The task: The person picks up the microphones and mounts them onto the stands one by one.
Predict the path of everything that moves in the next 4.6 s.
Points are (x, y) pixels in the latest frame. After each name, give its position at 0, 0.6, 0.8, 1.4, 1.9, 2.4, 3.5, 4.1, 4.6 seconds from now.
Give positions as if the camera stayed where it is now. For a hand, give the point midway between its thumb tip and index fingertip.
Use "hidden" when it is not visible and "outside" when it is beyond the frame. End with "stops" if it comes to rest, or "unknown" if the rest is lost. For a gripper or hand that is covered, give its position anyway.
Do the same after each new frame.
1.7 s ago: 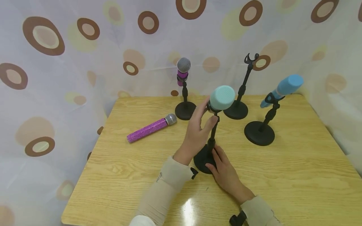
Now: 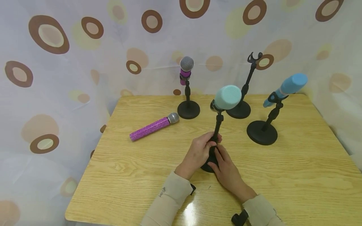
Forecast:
mint green microphone: (226, 99) (226, 98) (225, 98) (224, 104) (223, 108) (222, 112) (219, 119) stops

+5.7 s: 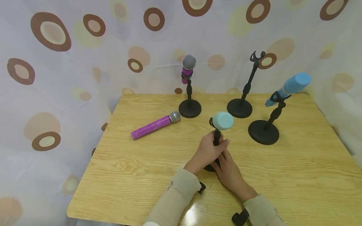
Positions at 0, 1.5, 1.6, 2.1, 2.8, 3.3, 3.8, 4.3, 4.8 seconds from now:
mint green microphone: (222, 121) (221, 121) (222, 121) (222, 121) (223, 120) (223, 120) (222, 111) (222, 104) (222, 97)
black microphone stand: (215, 145) (214, 145) (214, 145) (215, 145) (214, 145) (215, 144) (215, 136) (216, 129) (216, 122)
left hand: (227, 141) (223, 144) (220, 146) (212, 156) (213, 156) (213, 156) (213, 149) (213, 143) (215, 137)
right hand: (216, 152) (216, 152) (216, 152) (216, 153) (216, 157) (216, 158) (216, 151) (217, 144) (218, 138)

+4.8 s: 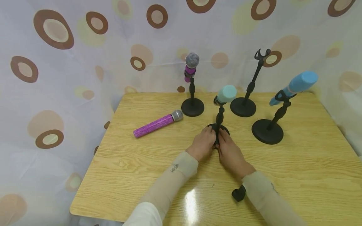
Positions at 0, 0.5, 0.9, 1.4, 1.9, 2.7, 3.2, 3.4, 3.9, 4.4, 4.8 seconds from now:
mint green microphone: (226, 95) (226, 87) (225, 81) (225, 75) stops
black microphone stand: (219, 121) (219, 114) (219, 107) (219, 102) stops
black microphone stand: (251, 87) (251, 87) (251, 87) (251, 87) (251, 87) (250, 87) (251, 90) (252, 91) (250, 92) (245, 100) (235, 110)
left hand: (218, 137) (218, 130) (217, 122) (217, 116) (217, 116) (217, 118) (232, 119) (233, 120) (234, 117) (237, 118) (233, 124)
right hand: (220, 137) (221, 129) (220, 124) (221, 118) (222, 118) (249, 93) (249, 90) (250, 92) (248, 92) (241, 101) (232, 112)

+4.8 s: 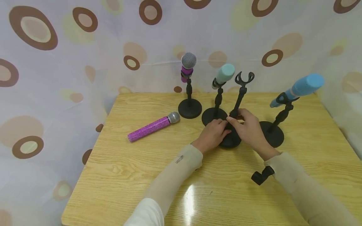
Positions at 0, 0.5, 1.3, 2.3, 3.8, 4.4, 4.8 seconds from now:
black microphone stand: (234, 114) (224, 124) (216, 141) (216, 145) stops
glittery purple microphone: (154, 127) (154, 127) (154, 127) (154, 127) (155, 128) (159, 133) (180, 121)
left hand: (232, 127) (224, 135) (217, 154) (217, 159) (169, 123) (175, 129) (186, 120)
right hand: (231, 115) (222, 124) (214, 145) (218, 157) stops

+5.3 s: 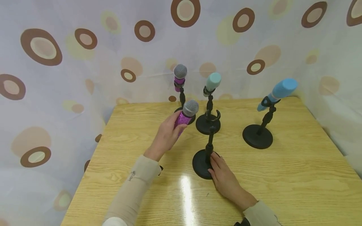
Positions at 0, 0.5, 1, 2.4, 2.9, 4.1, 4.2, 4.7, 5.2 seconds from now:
glittery purple microphone: (183, 119) (192, 111) (200, 105) (215, 109) (213, 107) (214, 111) (214, 111) (215, 113) (215, 114)
left hand: (188, 118) (198, 108) (206, 100) (218, 111) (217, 112) (221, 115) stops
right hand: (213, 161) (213, 161) (213, 161) (213, 162) (216, 145) (220, 118) stops

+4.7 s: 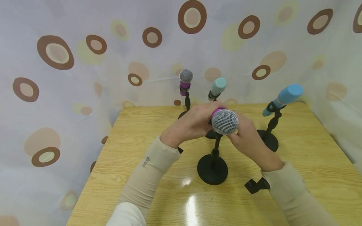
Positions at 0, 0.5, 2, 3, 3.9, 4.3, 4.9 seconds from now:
left hand: (226, 119) (225, 121) (223, 120) (213, 128) (225, 150) stops
right hand: (225, 121) (226, 121) (224, 125) (217, 161) (216, 167) stops

